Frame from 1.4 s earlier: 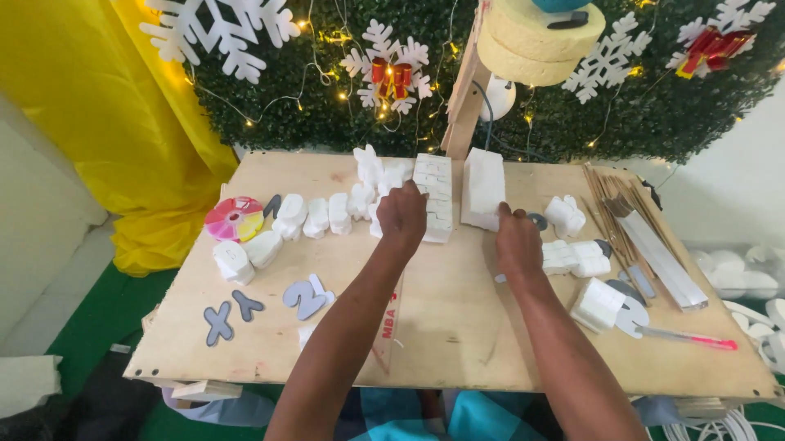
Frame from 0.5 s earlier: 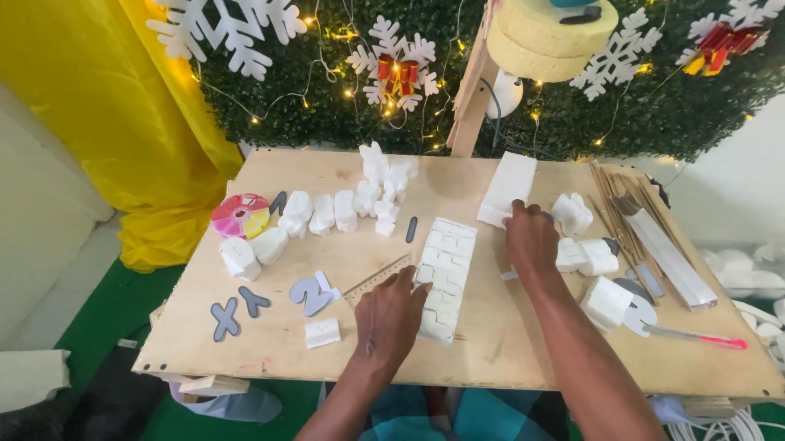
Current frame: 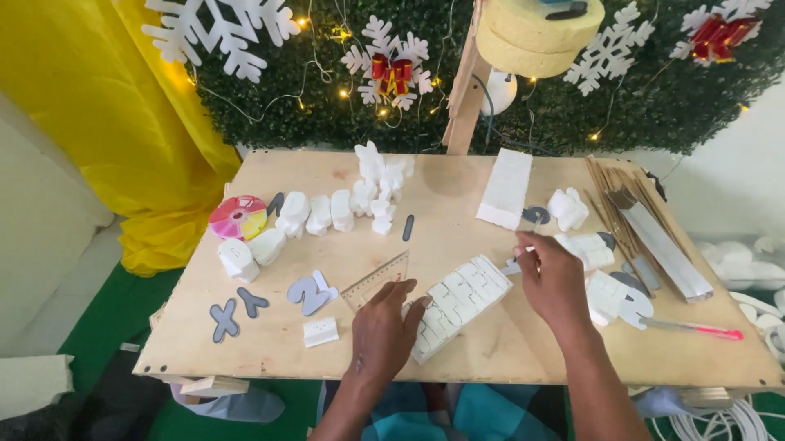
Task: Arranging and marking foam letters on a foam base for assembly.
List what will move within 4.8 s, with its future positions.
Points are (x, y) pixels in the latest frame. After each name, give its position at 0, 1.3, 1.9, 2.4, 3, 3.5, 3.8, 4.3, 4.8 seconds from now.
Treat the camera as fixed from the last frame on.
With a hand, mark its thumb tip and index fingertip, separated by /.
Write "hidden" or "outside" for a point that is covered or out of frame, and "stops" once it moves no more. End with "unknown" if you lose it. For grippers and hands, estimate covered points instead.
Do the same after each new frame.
white foam block with letter outlines: (457, 307) (457, 287) (453, 284) (442, 277) (465, 278) (517, 294) (523, 282) (477, 293) (479, 310)
left hand: (426, 299)/(414, 279) (426, 317)/(404, 262) (425, 326)/(392, 270) (424, 320)/(444, 300) (464, 327)/(462, 295) (500, 346)/(453, 292) (509, 371)/(480, 296) (428, 330)/(403, 288) (429, 329)/(409, 293)
right hand: (520, 249)/(518, 234) (520, 303)/(519, 288) (543, 307)/(523, 283) (512, 308)/(495, 299) (513, 316)/(498, 296) (507, 344)/(498, 300) (524, 339)/(516, 291) (500, 336)/(515, 283) (534, 338)/(542, 293)

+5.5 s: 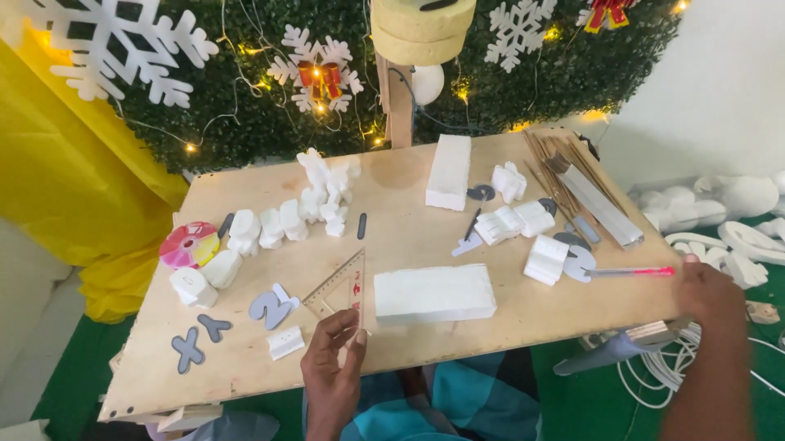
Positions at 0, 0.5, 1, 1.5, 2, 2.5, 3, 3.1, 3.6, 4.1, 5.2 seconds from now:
gray number 7 template: (579, 263) (579, 263) (579, 263) (579, 263) (579, 263) (579, 263) (579, 263) (579, 263) (582, 228) (587, 228) (595, 211)
left hand: (362, 329)/(355, 312) (362, 329)/(358, 313) (360, 329)/(358, 314) (394, 270)/(390, 249) (396, 267)/(397, 244) (396, 261)/(395, 247) (389, 262)/(391, 250) stops
right hand: (691, 253)/(692, 270) (696, 251)/(696, 270) (699, 249)/(694, 272) (609, 220)/(604, 212) (606, 221)/(601, 211) (598, 237)/(591, 228) (598, 236)/(593, 230) (597, 237)/(593, 229) (592, 242)/(596, 231) (606, 233)/(605, 233) (619, 216)/(618, 207)

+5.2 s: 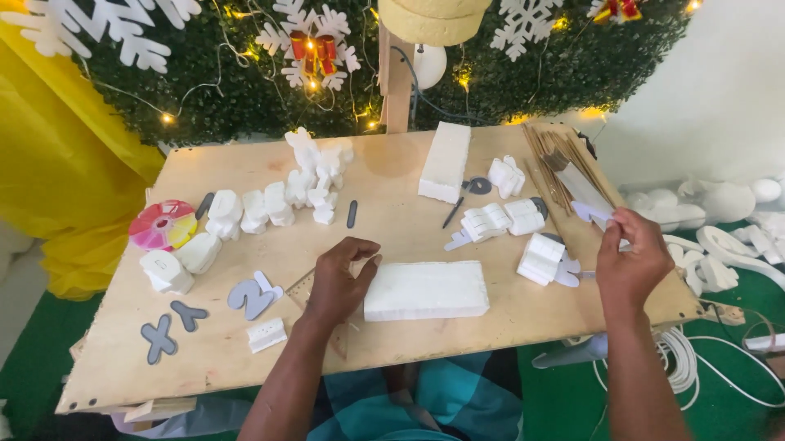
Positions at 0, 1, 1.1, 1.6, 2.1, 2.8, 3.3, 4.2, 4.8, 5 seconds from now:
gray number 7 template: (595, 214) (395, 283) (394, 281) (425, 258) (444, 271) (448, 272) (438, 275) (391, 279) stops
right hand: (618, 220)/(618, 211) (409, 309)/(415, 292) (398, 315)/(401, 296) (443, 270)/(445, 254) (473, 278)/(478, 268) (455, 296)/(445, 254) (440, 305)/(441, 253) (387, 307)/(397, 258) (387, 310)/(401, 259) (394, 314)/(400, 275)

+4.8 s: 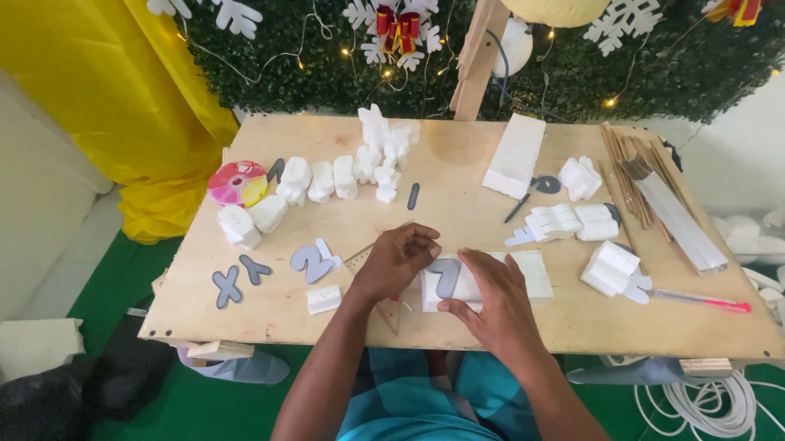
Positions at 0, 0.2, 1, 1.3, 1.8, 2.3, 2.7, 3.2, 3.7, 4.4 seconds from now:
white foam block with letter outlines: (487, 281) (487, 281) (487, 281) (486, 282) (487, 283) (395, 236) (371, 238) (363, 238) stops
plain white foam block: (514, 156) (514, 156) (514, 156) (514, 156) (514, 156) (514, 156) (514, 156) (514, 156) (517, 154) (570, 215)
gray number 7 template: (446, 274) (447, 275) (450, 271) (531, 229) (547, 199) (558, 176) (566, 178) hidden hidden hidden
left hand: (434, 250)/(440, 236) (441, 258)/(441, 243) (444, 256)/(448, 245) (455, 320)/(458, 246) (451, 317)/(462, 250) (360, 271)/(367, 204) (343, 271)/(349, 209) (537, 225)/(510, 174) (535, 211)/(507, 168) (592, 348)/(589, 273)
right hand: (439, 301)/(459, 253) (446, 306)/(458, 269) (459, 293)/(456, 277) (556, 221)/(559, 207) (543, 174)/(546, 168) (562, 171)/(561, 159) (580, 172)/(563, 163) (550, 171)/(542, 172) (531, 174)/(532, 191) (629, 248)/(616, 254)

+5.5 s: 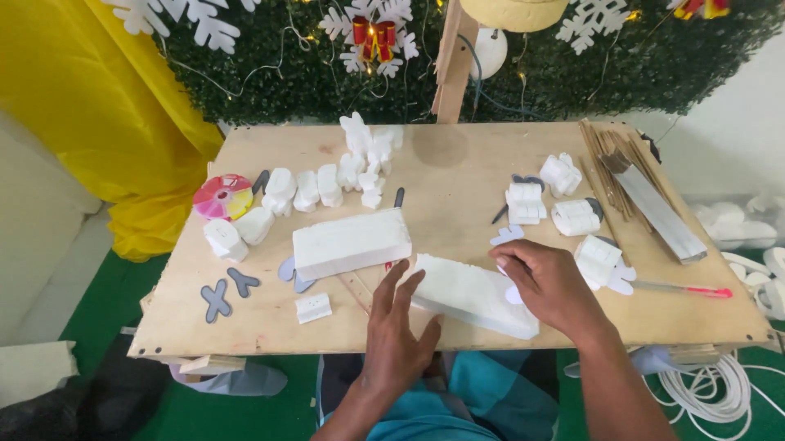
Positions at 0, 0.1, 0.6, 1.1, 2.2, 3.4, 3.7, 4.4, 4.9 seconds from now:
gray number 7 template: (513, 294) (492, 288) (447, 299) (446, 296) stops
left hand: (436, 316)/(420, 273) (436, 316)/(415, 269) (444, 327)/(416, 276) (449, 327)/(431, 272) (446, 323)/(428, 275) (444, 341)/(432, 292) (443, 337)/(433, 289) (440, 343)/(440, 297) (442, 344)/(439, 296)
right hand: (501, 260)/(491, 255) (479, 257)/(473, 247) (481, 302)/(481, 279) (455, 330)/(452, 315) (453, 331)/(449, 304) (448, 331)/(450, 308) (448, 327)/(450, 307) stops

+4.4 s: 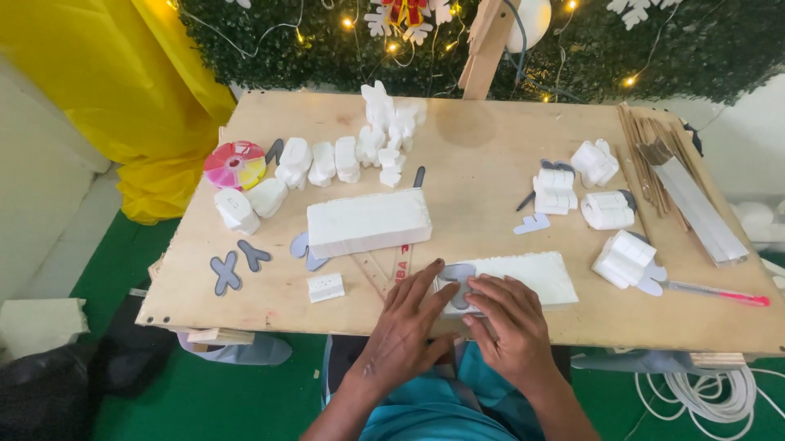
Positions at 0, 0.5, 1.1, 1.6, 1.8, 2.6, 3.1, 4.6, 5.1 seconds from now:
plain white foam block: (508, 283) (508, 283) (508, 284) (495, 274) (480, 278) (490, 282) (492, 280) (485, 289) (488, 292)
gray number 7 template: (460, 282) (461, 282) (462, 283) (471, 291) (521, 299) (517, 330) (518, 305) (531, 278) (504, 282)
left hand: (454, 333)/(457, 286) (456, 335)/(457, 285) (448, 317)/(452, 275) (444, 331)/(440, 273) (476, 351)/(440, 288) (455, 271)/(449, 227) (457, 271)/(449, 234) (458, 318)/(449, 262) (450, 327)/(432, 258)
right hand: (467, 314)/(468, 298) (467, 313)/(468, 297) (460, 314)/(464, 293) (486, 311)/(485, 302) (537, 311)/(539, 301) (548, 328)/(532, 318) (546, 303)/(533, 297) (535, 314)/(535, 291) (503, 325)/(507, 298)

